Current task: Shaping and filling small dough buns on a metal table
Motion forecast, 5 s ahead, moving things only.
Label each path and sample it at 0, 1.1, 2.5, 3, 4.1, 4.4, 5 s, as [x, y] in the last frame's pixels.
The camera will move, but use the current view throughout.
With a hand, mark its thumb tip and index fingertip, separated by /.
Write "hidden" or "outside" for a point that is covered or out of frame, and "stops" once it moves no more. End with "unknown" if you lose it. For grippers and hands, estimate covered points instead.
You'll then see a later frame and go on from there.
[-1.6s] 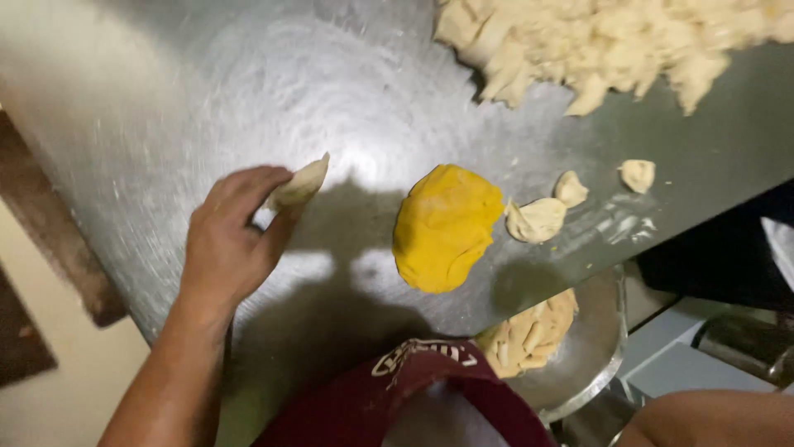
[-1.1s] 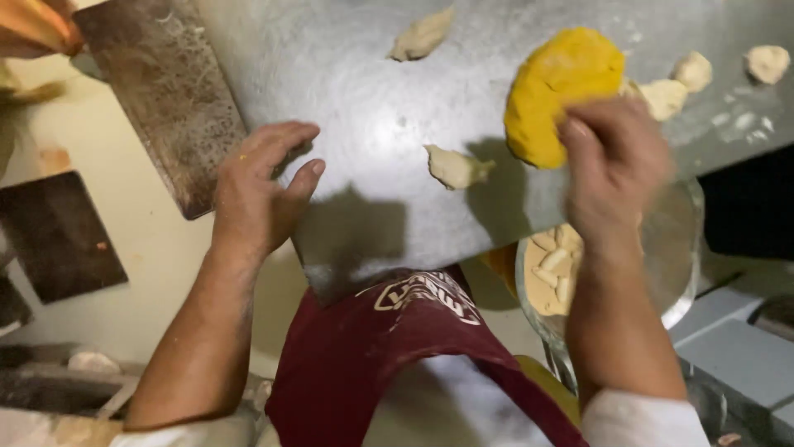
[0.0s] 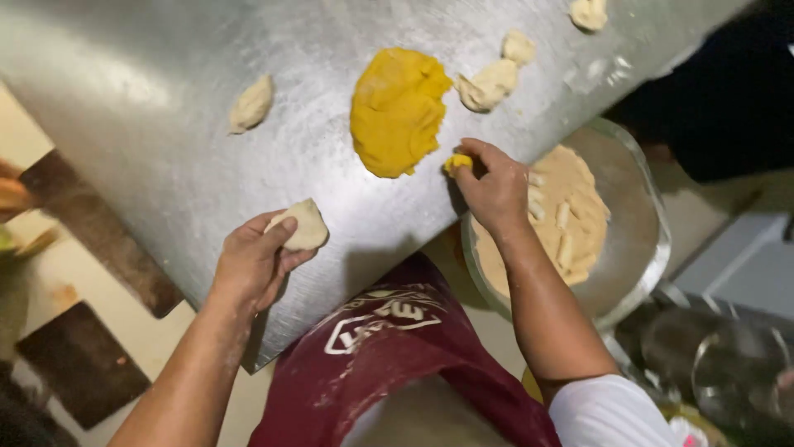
pale dough piece: [301, 226] [491, 375] [205, 260] [233, 265] [248, 284] [242, 291] [290, 297]
small yellow filling lump: [459, 163] [510, 380] hidden [275, 243] hidden hidden hidden
left hand: [294, 222]/[296, 216] [493, 366]/[496, 358] [313, 278]/[292, 254] [291, 308]/[282, 273] [270, 295]/[271, 270] [279, 317]/[272, 277] [170, 329]/[163, 310]
right hand: [460, 169]/[464, 144] [535, 383]/[534, 358] [221, 216]/[201, 192] [285, 279]/[284, 255] [304, 262]/[292, 254] [291, 294]/[282, 271] [217, 287]/[232, 227]

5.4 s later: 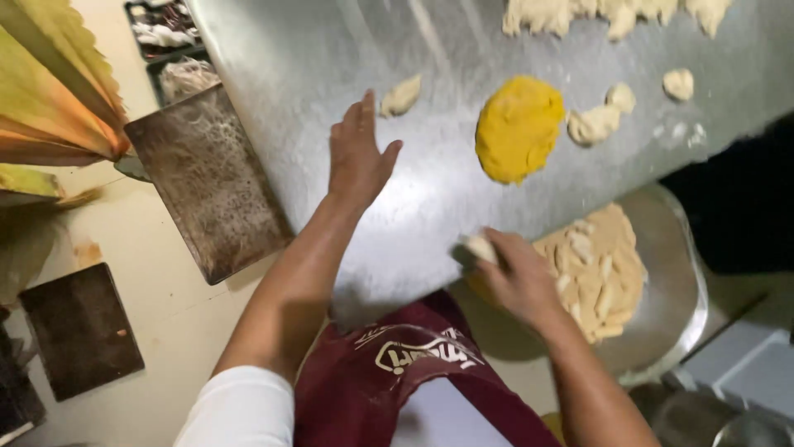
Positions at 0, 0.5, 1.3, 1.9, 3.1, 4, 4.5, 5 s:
pale dough piece: [401, 96] [426, 187] [430, 193] [457, 189] [454, 163] [421, 185] [436, 169] [438, 168]
small yellow filling lump: hidden hidden hidden [579, 155] [454, 153] hidden hidden hidden
left hand: [397, 143]/[367, 94] [415, 210]/[438, 190] [418, 194]/[417, 190] [470, 175]/[460, 172] [471, 183]/[438, 131] [470, 228]/[446, 194] [431, 229]/[434, 200] [429, 229]/[425, 203]
right hand: [481, 264]/[487, 230] [514, 145]/[513, 129] [536, 163]/[557, 149] [580, 150]/[580, 133] [472, 166]/[466, 145] [401, 155]/[398, 112] [434, 225]/[436, 197] [449, 223]/[445, 206]

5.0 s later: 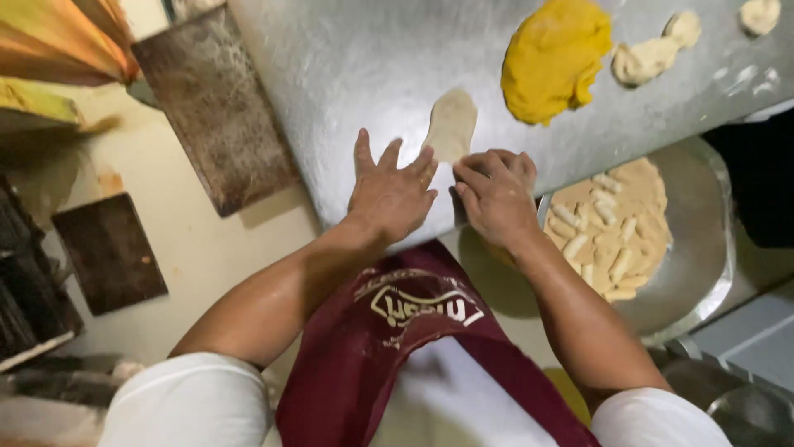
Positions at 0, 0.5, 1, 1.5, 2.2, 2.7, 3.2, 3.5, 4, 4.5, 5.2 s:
pale dough piece: [452, 125] [447, 134] [426, 157] hidden hidden hidden hidden hidden hidden hidden hidden
pale dough piece: [635, 63] [635, 63] [635, 63] [635, 63] [642, 73] [541, 126] [443, 178] [429, 176] [492, 124] [464, 119] [453, 102]
small yellow filling lump: hidden hidden hidden hidden hidden hidden hidden [612, 80] [493, 121] [466, 109] hidden
left hand: [435, 191]/[434, 163] [437, 172]/[437, 144] [419, 198]/[417, 179] [377, 168]/[377, 159] [461, 158]/[468, 145] [384, 211]/[386, 199] [454, 176]/[441, 137] [439, 165]/[429, 160] [475, 95]/[495, 94] [472, 147]/[456, 84] [470, 167]/[457, 113]
right hand: [458, 186]/[455, 168] [448, 161]/[448, 159] [439, 131]/[442, 133] [393, 125]/[421, 69] [645, 85]/[654, 76] [390, 147]/[397, 112] [561, 106]/[586, 65] [619, 82]/[628, 59] [545, 108]/[537, 68] [487, 119]/[479, 94] [479, 82]/[459, 47]

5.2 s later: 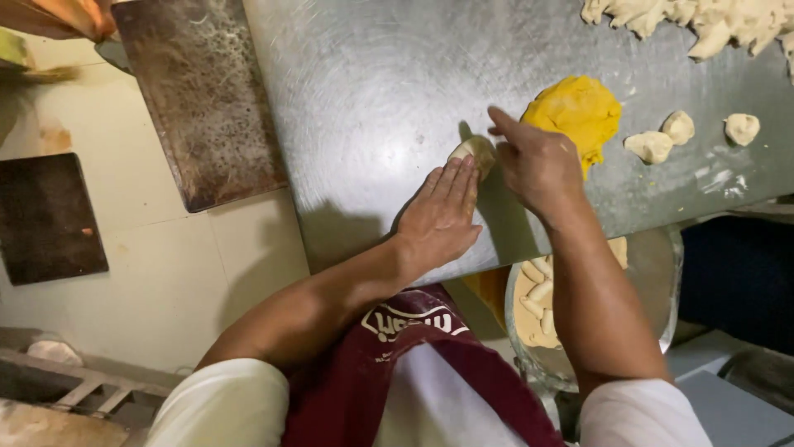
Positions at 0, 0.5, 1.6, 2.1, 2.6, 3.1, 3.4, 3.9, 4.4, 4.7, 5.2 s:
pale dough piece: [473, 155] [463, 158] [538, 126] [501, 149] [544, 139] [502, 157] [482, 178] [472, 181] [459, 200] hidden hidden
left hand: [479, 226]/[478, 172] [465, 223]/[474, 177] [496, 224]/[498, 176] [465, 220]/[484, 186] [500, 233]/[502, 181] [453, 211]/[463, 185] [440, 238]/[449, 208] [448, 210]/[458, 184] [442, 232]/[448, 200] [400, 243]/[400, 238] [397, 340]/[402, 332]
right hand: [505, 147]/[493, 110] [473, 104]/[467, 83] unknown

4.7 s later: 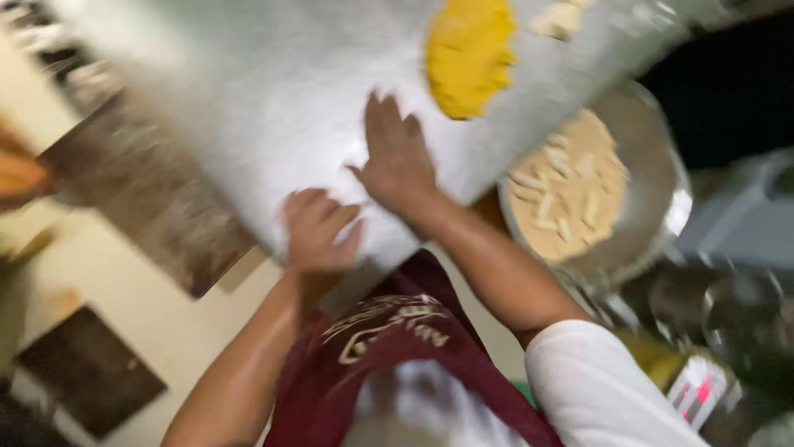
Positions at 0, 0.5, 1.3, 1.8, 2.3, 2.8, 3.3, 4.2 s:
pale dough piece: outside outside outside outside outside outside outside [444, 165]
bunch of crumb-coated dough rolls: [558, 189] [558, 189] [582, 177] [595, 169] [582, 171] stops
left hand: [360, 216]/[358, 212] [392, 300]/[396, 292] [570, 163]/[556, 164] [583, 127]/[549, 128] [585, 122]/[559, 129] [635, 211]/[636, 194] [592, 179]/[608, 156] [426, 168]/[410, 156]
right hand: [347, 166]/[369, 100] [373, 191]/[365, 126] [611, 190]/[597, 189] [619, 137]/[599, 156] [589, 146]/[590, 154] [623, 207]/[606, 204] outside [420, 75]/[396, 70]

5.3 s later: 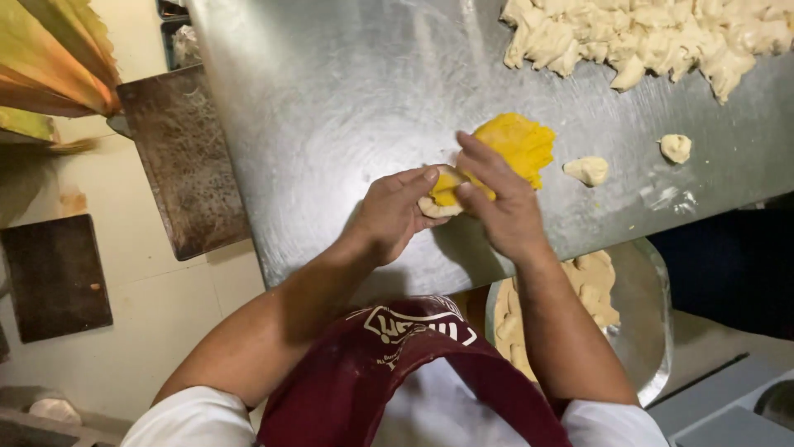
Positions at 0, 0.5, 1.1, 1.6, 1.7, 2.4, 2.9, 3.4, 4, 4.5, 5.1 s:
pale dough piece: [438, 202] [409, 192] [409, 198] [382, 196] [378, 203] [394, 195] [397, 192] [397, 191] [385, 208] [410, 223] [439, 240]
small yellow filling lump: [445, 189] [406, 192] hidden hidden hidden hidden hidden hidden hidden hidden hidden
left hand: [438, 165]/[455, 165] [420, 210]/[406, 165] [400, 201]/[402, 192] [410, 252]/[397, 221] [411, 258]/[396, 223] [375, 251]/[385, 219] [376, 269]/[381, 230] [375, 222]/[390, 206] [367, 241]/[370, 222] [253, 253]/[265, 242] [327, 196]/[332, 184]
right hand: [459, 185]/[455, 160] [429, 207]/[418, 186] [409, 202]/[413, 173] [367, 163]/[361, 134] [353, 155]/[345, 128] [384, 243]/[396, 216] [389, 252]/[392, 229] [400, 223]/[397, 204] [393, 214]/[393, 218] [332, 196]/[357, 150] [433, 247]/[435, 225]

